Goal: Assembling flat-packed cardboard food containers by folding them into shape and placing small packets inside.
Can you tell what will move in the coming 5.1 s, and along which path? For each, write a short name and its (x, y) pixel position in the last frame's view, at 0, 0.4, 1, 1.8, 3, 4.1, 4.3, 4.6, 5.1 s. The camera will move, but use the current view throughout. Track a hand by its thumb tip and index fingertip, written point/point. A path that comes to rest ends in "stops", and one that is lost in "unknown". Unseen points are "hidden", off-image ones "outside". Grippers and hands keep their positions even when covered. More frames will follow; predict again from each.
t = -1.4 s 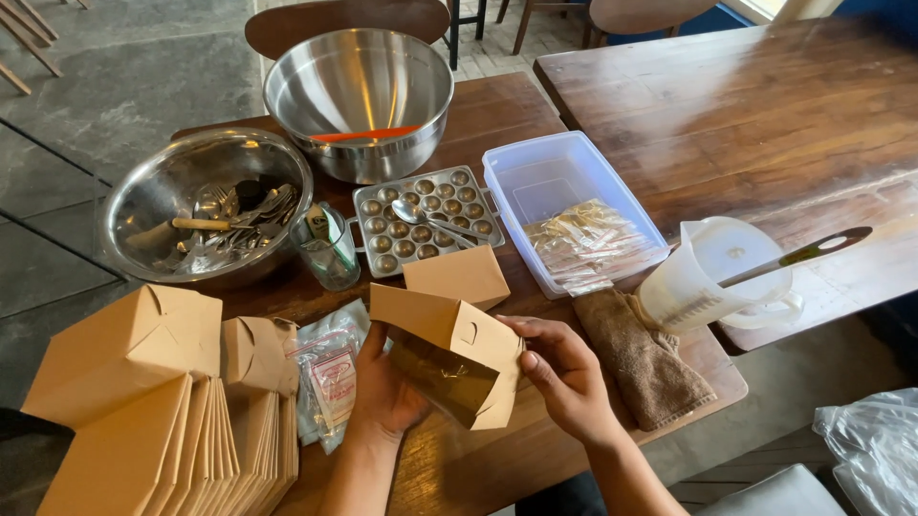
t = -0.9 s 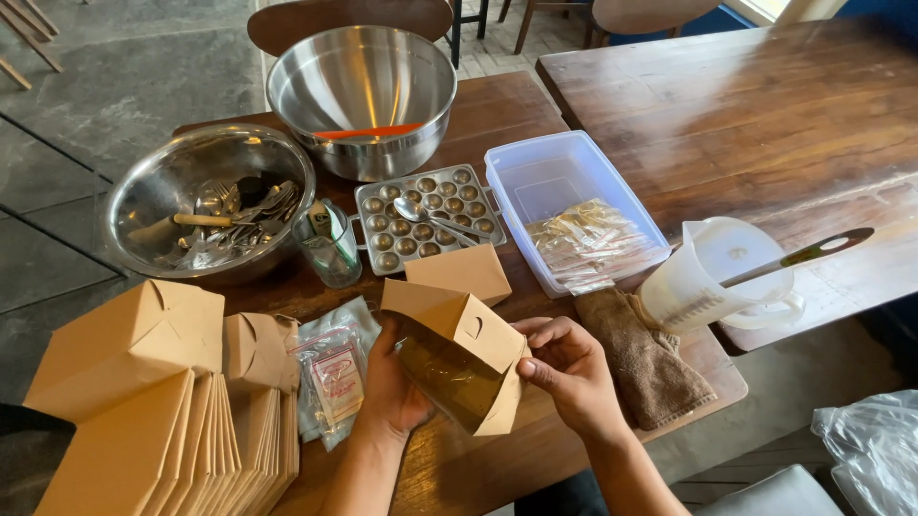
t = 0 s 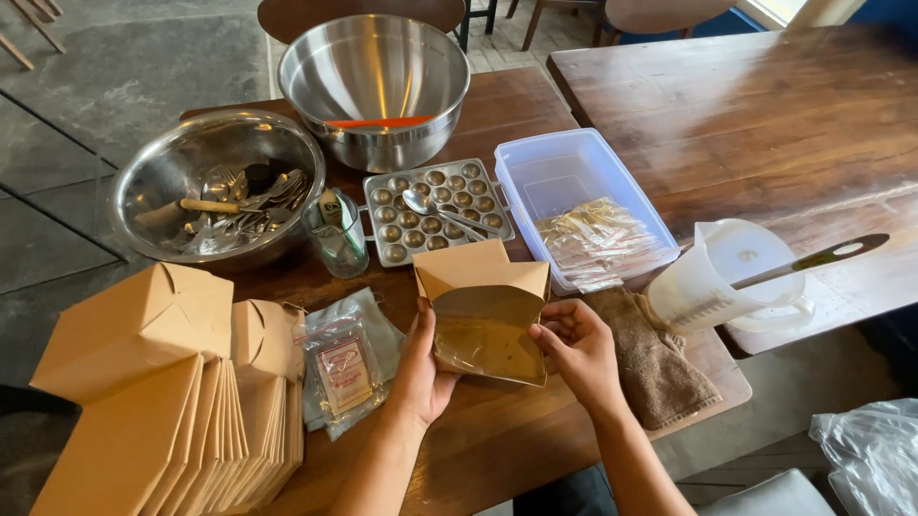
brown cardboard food box: (486, 324) (497, 313) (495, 319) (483, 317) (484, 321) (487, 321) (477, 306) (487, 320) (472, 307)
left hand: (420, 294)/(442, 288) (429, 300)/(453, 294) (427, 298)/(456, 292) (424, 292)/(478, 303) (421, 303)/(449, 288) (420, 299)/(451, 292) (412, 300)/(438, 286) (439, 332)/(438, 309) (418, 329)/(423, 307)
right hand: (531, 326)/(541, 310) (554, 298)/(532, 293) (545, 316)/(540, 317) (561, 314)/(531, 319) (556, 318)/(523, 313) (545, 317)/(529, 334) (570, 314)/(536, 299) (522, 313)/(516, 315) (511, 298)/(532, 314)

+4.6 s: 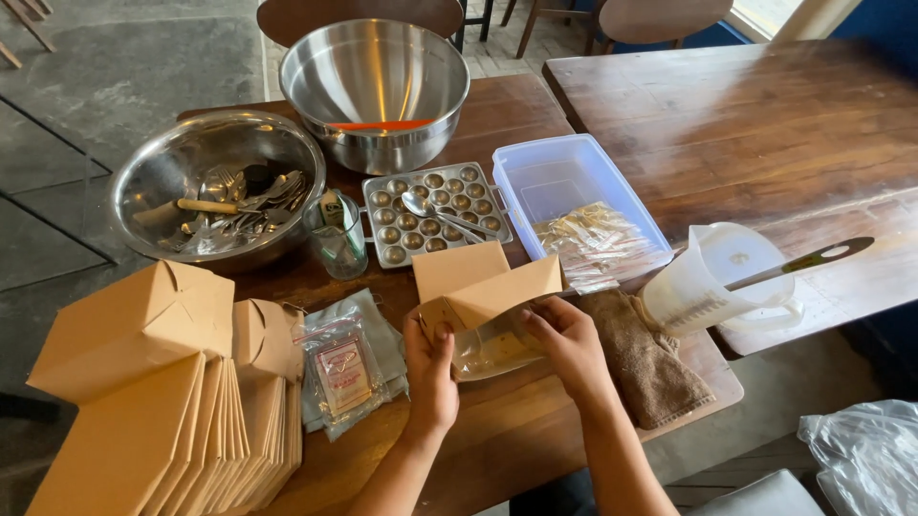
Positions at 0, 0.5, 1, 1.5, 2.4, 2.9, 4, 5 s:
brown cardboard food box: (488, 318) (474, 305) (485, 312) (484, 320) (467, 303) (468, 300) (497, 337) (519, 354)
left hand: (441, 330)/(440, 307) (420, 327)/(425, 306) (431, 306)/(434, 292) (425, 303)/(451, 303) (506, 363)/(410, 287) (499, 352)/(441, 295) (491, 332)/(460, 288) (494, 342)/(499, 325)
right hand: (523, 312)/(516, 314) (513, 297)/(533, 312) (537, 319)/(549, 257) (541, 322)/(536, 287) (514, 349)/(518, 305) (527, 347)/(544, 314) (518, 374)/(537, 330) (514, 342)/(519, 292)

